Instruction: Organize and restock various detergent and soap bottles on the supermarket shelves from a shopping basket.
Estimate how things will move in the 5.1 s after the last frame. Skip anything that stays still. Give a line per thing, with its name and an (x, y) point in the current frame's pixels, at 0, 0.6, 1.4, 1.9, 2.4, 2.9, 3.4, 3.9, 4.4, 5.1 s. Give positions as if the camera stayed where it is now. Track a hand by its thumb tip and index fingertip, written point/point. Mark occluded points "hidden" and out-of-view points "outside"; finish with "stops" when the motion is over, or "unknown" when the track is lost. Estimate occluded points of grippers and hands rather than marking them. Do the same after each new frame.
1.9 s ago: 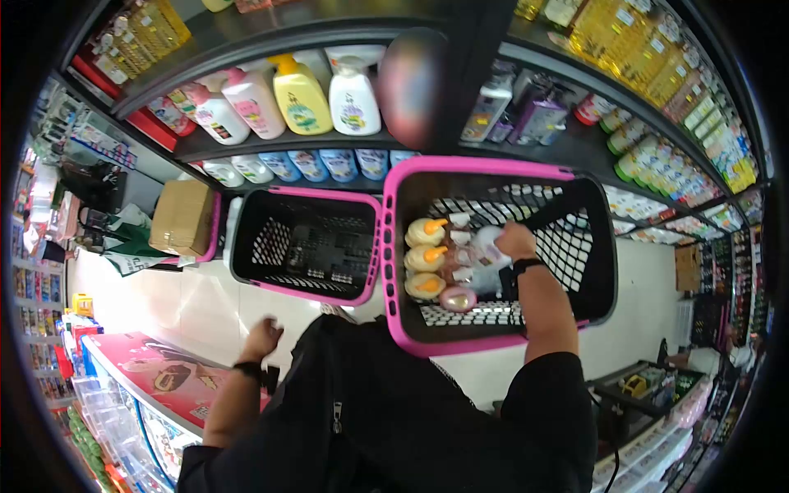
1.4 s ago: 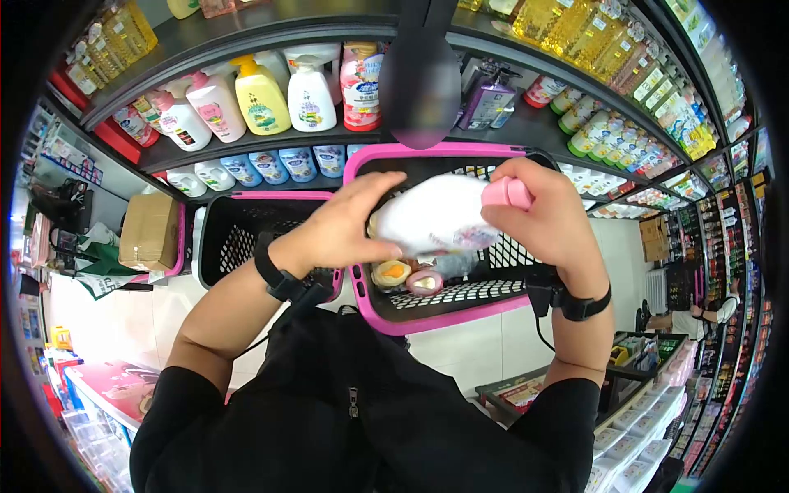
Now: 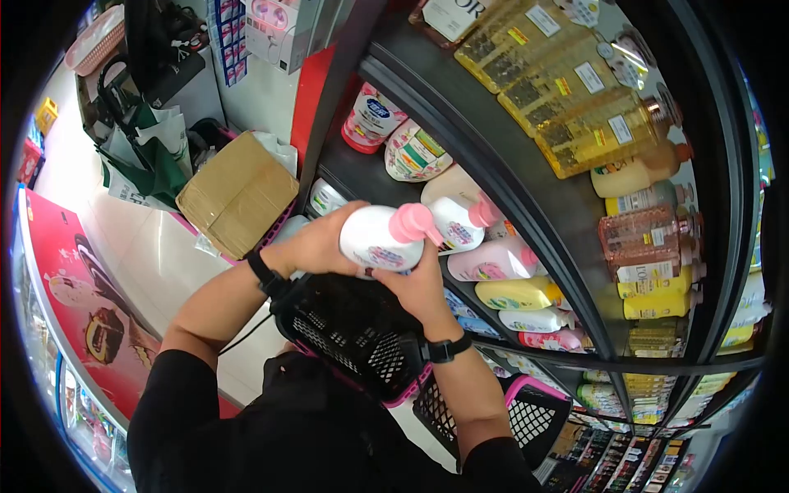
white bottle with pink pump: (382, 238) (396, 179) (408, 185) stops
pink floral bottle with gold pump: hidden hidden hidden hidden (466, 432) (467, 430) (500, 449) (544, 455) (494, 420) (356, 212)
left hand: (363, 274)/(372, 209) (373, 201)/(394, 156) (350, 278)/(346, 272) (302, 390)/(292, 386) (300, 431)/(290, 430) (301, 417)/(294, 414) (312, 391)/(302, 387) (509, 467)/(534, 433) (457, 453)/(474, 420) (324, 257)/(325, 215)
right hand: (375, 272)/(407, 225) (378, 230)/(415, 200) (485, 434)/(487, 423) (469, 448)/(471, 437) (473, 441)/(473, 432) (481, 441)/(481, 436) (513, 456)/(515, 452) (577, 471)/(580, 466) (561, 441)/(565, 394) (332, 235)/(380, 194)

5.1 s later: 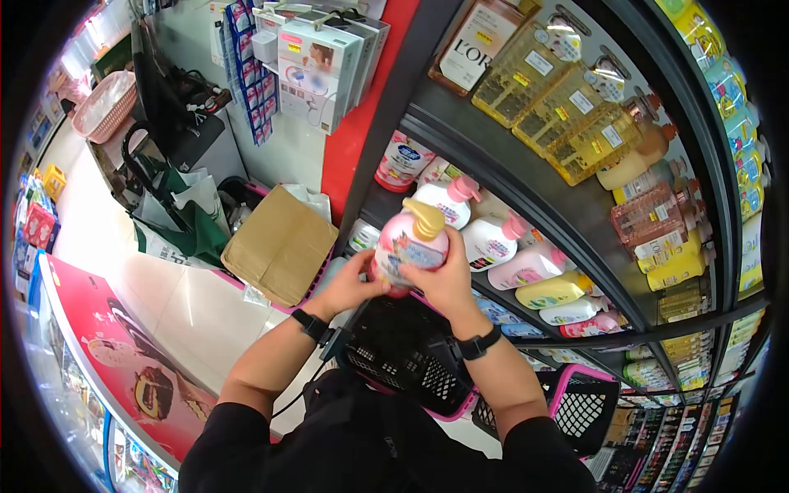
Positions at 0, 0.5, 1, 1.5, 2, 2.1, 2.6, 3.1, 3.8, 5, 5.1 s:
pink floral bottle with gold pump: (409, 246) (398, 190) (393, 183) (393, 184) (385, 181) (393, 173) (396, 180) stops
pink L'Oreal pump bottle: (529, 417) (529, 417) (529, 417) (529, 417) (529, 417) (529, 417) (529, 417) (529, 417) (533, 413) (593, 434) (616, 435)
left hand: (388, 290)/(381, 253) (382, 223)/(348, 191) (381, 212)/(362, 167) (375, 204)/(371, 183) (379, 202)/(372, 185) (377, 202)/(372, 186) (347, 272)/(346, 272) (383, 402)/(380, 404) (388, 414)/(384, 414) (503, 402)/(497, 383) (556, 420)/(562, 395)
right hand: (402, 269)/(433, 228) (385, 190)/(421, 175) (385, 176)/(418, 151) (396, 178)/(421, 151) (397, 179)/(424, 164) (406, 188)/(440, 163) (482, 390)/(490, 378) (588, 405)/(593, 396) (530, 428)/(530, 424) (593, 444)/(593, 433) (613, 445)/(617, 437)

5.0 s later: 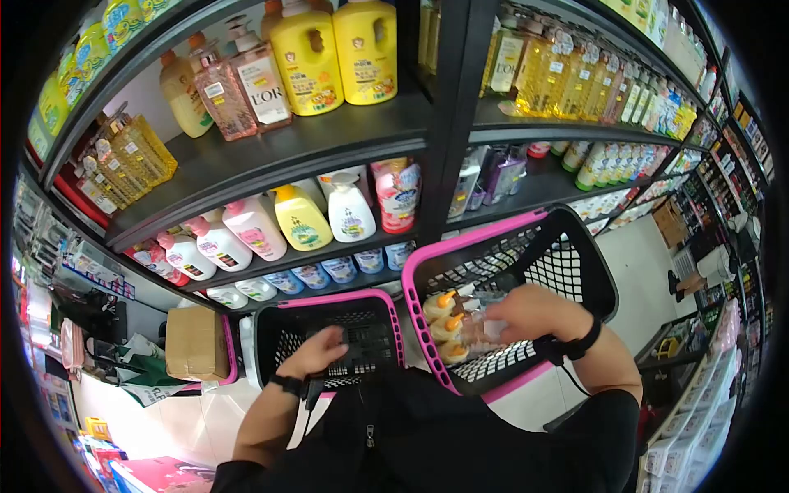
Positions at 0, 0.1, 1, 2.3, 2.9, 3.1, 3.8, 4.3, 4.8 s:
pink L'Oreal pump bottle: (476, 330) (476, 321) (158, 276) (89, 211) stops
left hand: (345, 352)/(340, 335) (379, 346)/(377, 309) (180, 307)/(169, 270) (96, 233)/(99, 224) (97, 232)/(99, 223) (99, 232)/(102, 223) (179, 312)/(177, 307) (277, 395)/(278, 397) (282, 437)/(279, 438)
right hand: (506, 339)/(493, 323) (516, 333)/(507, 315) (178, 303)/(168, 253) (100, 230)/(103, 206) (100, 231)/(103, 208) (101, 233)/(104, 212) (389, 319)/(397, 308) (490, 296)/(496, 290) (467, 326)/(481, 311)

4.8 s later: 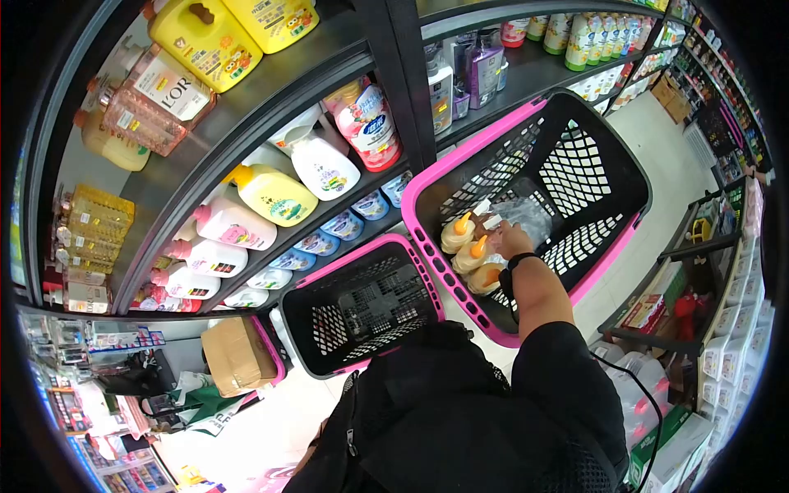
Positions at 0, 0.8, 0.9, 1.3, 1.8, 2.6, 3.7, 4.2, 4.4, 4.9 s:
clear pink bottle with round tag: (496, 242) (446, 235) (303, 299) (163, 343) (98, 336) (87, 273) (86, 275) (87, 274) (84, 278) (86, 281)
left hand: (344, 417)/(342, 419) (321, 318)/(307, 279) (313, 324)/(274, 263) (205, 359)/(187, 316) (125, 347)/(108, 327) (82, 313)/(90, 301) (84, 312)/(90, 299) (84, 313)/(90, 298) (86, 310)/(91, 296) (99, 315)/(101, 309)
right hand: (495, 247)/(505, 226) (512, 211)/(536, 166) (409, 257)/(452, 173) (143, 325)/(139, 263) (130, 352)/(114, 323) (105, 284)/(100, 258) (105, 290)/(98, 261) (106, 288)/(99, 259) (103, 293)/(96, 263) (117, 301)/(101, 275)

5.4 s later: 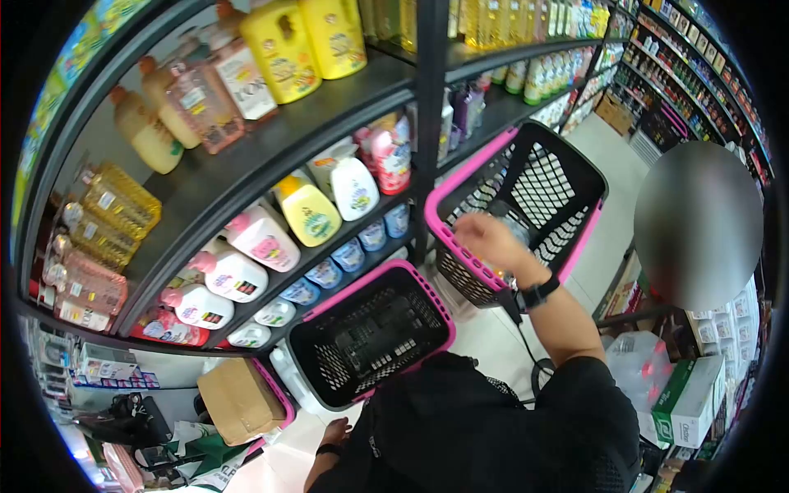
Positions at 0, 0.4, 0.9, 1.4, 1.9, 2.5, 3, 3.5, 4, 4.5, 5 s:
pink L'Oreal pump bottle: hidden (482, 234) (481, 238) (502, 238) (489, 197) (199, 319) (104, 253) (110, 246) (104, 252) stops
left hand: (346, 417)/(345, 418) (350, 389)/(352, 389) (382, 443)/(377, 445) (339, 377)/(339, 376) (434, 278)/(400, 220) (235, 358)/(211, 330) (228, 399)/(207, 389) (247, 408)/(234, 399) (259, 407)/(250, 398) (279, 397)/(271, 388) (344, 361)/(345, 356)
right hand: (459, 240)/(456, 229) (487, 231)/(487, 224) (487, 242)/(483, 231) (503, 230)/(503, 220) (511, 146)/(517, 135) (233, 361)/(205, 319) (118, 272)/(107, 240) (128, 269)/(120, 239) (123, 276)/(119, 246) (204, 286)/(194, 257) (485, 194)/(486, 187)

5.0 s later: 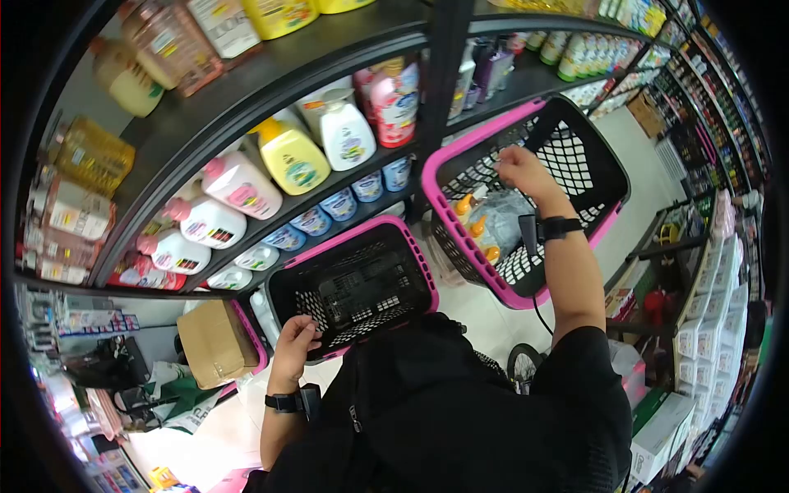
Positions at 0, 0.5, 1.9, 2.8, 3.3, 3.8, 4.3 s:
pink L'Oreal pump bottle: hidden (475, 209) (540, 190) (158, 263) (105, 172) (108, 161) (109, 163)
left hand: (310, 326)/(312, 320) (342, 321)/(344, 316) (437, 265)/(424, 205) (199, 361)/(171, 327) (249, 404)/(242, 394) (254, 399)/(249, 389) (259, 396)/(255, 386)
right hand: (495, 167)/(498, 159) (474, 216)/(473, 202) (585, 169)/(588, 148) (166, 320)/(141, 276) (99, 205)/(97, 172) (107, 195)/(106, 162) (108, 193)/(107, 158)

